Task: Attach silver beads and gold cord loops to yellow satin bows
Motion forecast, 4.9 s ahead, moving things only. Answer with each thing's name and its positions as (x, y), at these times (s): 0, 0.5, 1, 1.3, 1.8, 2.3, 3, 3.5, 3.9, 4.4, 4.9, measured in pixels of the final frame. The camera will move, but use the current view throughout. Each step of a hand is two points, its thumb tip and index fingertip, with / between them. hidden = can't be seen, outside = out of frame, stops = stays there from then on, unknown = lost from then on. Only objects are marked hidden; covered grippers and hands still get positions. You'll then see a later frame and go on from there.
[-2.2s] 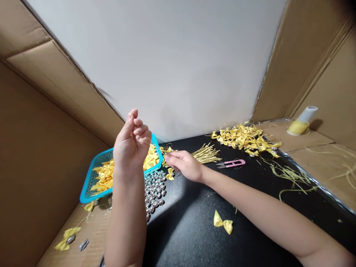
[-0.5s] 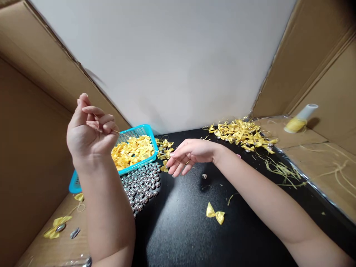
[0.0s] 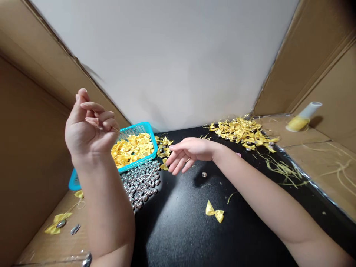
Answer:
thin gold cord: (123, 136) (181, 156) (201, 163) (201, 163) (200, 163) (193, 150) (205, 161) (222, 182) (203, 196) (203, 222) outside
left hand: (78, 92)/(83, 87) (175, 109)/(177, 108) (195, 122)/(195, 124) (192, 122)/(194, 124) (188, 119)/(193, 120) (169, 110)/(173, 110) (177, 112)/(181, 112) (213, 129)/(210, 133) (149, 152)/(150, 155) (157, 194)/(156, 195) outside
right hand: (167, 149)/(169, 164) (184, 149)/(171, 165) (216, 168)/(202, 182) (217, 167)/(201, 185) (214, 191)/(203, 191) (219, 177)/(215, 178) (240, 186)/(236, 192) (211, 191)/(203, 182) (246, 206)/(257, 224) (258, 235)/(249, 239) outside

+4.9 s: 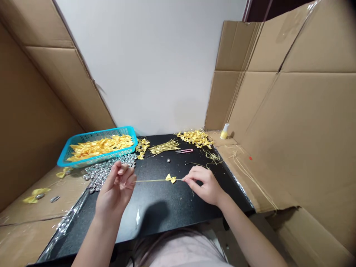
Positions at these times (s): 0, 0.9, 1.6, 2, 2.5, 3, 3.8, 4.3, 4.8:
thin gold cord: (155, 180) (167, 192) (161, 194) stops
left hand: (122, 164)/(120, 166) (137, 183)/(137, 184) (138, 184)/(137, 185) (138, 184)/(137, 185) (133, 183)/(133, 185) (128, 184)/(128, 186) (127, 184)/(127, 185) (126, 183)/(125, 186) (124, 183)/(123, 185)
right hand: (186, 180)/(183, 185) (193, 191)/(193, 191) (176, 202)/(172, 199) (176, 202)/(172, 198) (176, 201)/(173, 198) (180, 201)/(176, 198) (186, 210)/(181, 204) (184, 215)/(178, 206) (189, 214)/(183, 206)

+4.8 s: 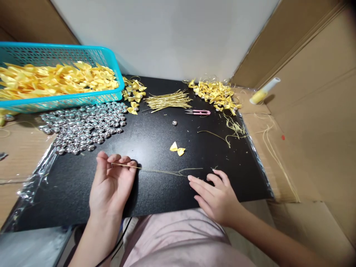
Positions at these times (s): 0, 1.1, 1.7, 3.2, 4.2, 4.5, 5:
thin gold cord: (164, 172) (158, 172) (159, 172) (158, 168) stops
right hand: (197, 195)/(190, 185) (181, 193)/(175, 182) (191, 194)/(184, 183) (185, 179)/(180, 168) (183, 184)/(178, 170) (184, 184)/(178, 171) (180, 178)/(175, 168)

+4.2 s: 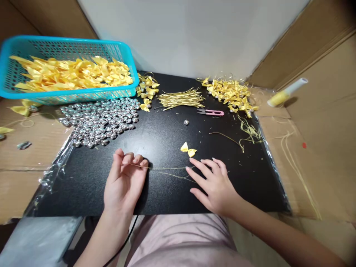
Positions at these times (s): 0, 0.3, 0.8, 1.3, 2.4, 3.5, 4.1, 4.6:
right hand: (193, 187)/(187, 171) (194, 187)/(188, 172) (190, 180)/(185, 168) (197, 182)/(192, 170) (185, 165)/(189, 168) (181, 171)/(183, 173) (183, 168)/(186, 172) (191, 171)/(192, 175)

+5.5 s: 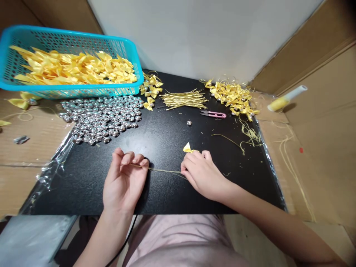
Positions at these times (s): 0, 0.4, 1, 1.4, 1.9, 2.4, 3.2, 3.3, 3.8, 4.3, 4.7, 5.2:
right hand: (183, 170)/(185, 174) (193, 174)/(194, 179) (181, 172)/(183, 175) (182, 174)/(183, 177) (185, 168)/(185, 174) (190, 174)/(190, 179) (186, 168)/(184, 163) (187, 168)/(183, 166) (185, 176)/(183, 178) (186, 176)/(187, 180) (190, 170)/(191, 176) (200, 166)/(200, 172)

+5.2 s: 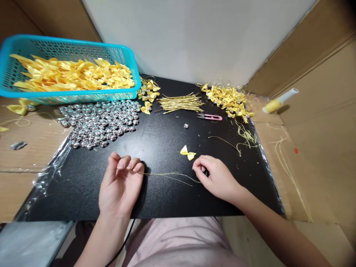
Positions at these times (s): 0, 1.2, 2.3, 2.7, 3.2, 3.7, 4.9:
thin gold cord: (165, 175) (161, 175) (162, 172) (162, 172) (161, 170) (158, 170) (163, 174)
left hand: (113, 154)/(113, 156) (112, 155)/(112, 156) (112, 158)/(112, 156) (113, 155)/(113, 156) (109, 153)/(109, 156) (95, 153)/(97, 155) (96, 155)/(97, 156)
right hand: (197, 168)/(197, 175) (177, 171)/(180, 173) (179, 170)/(185, 170) (179, 170)/(186, 172) (180, 169)/(189, 173) (180, 169)/(189, 173) (190, 179)/(199, 176)

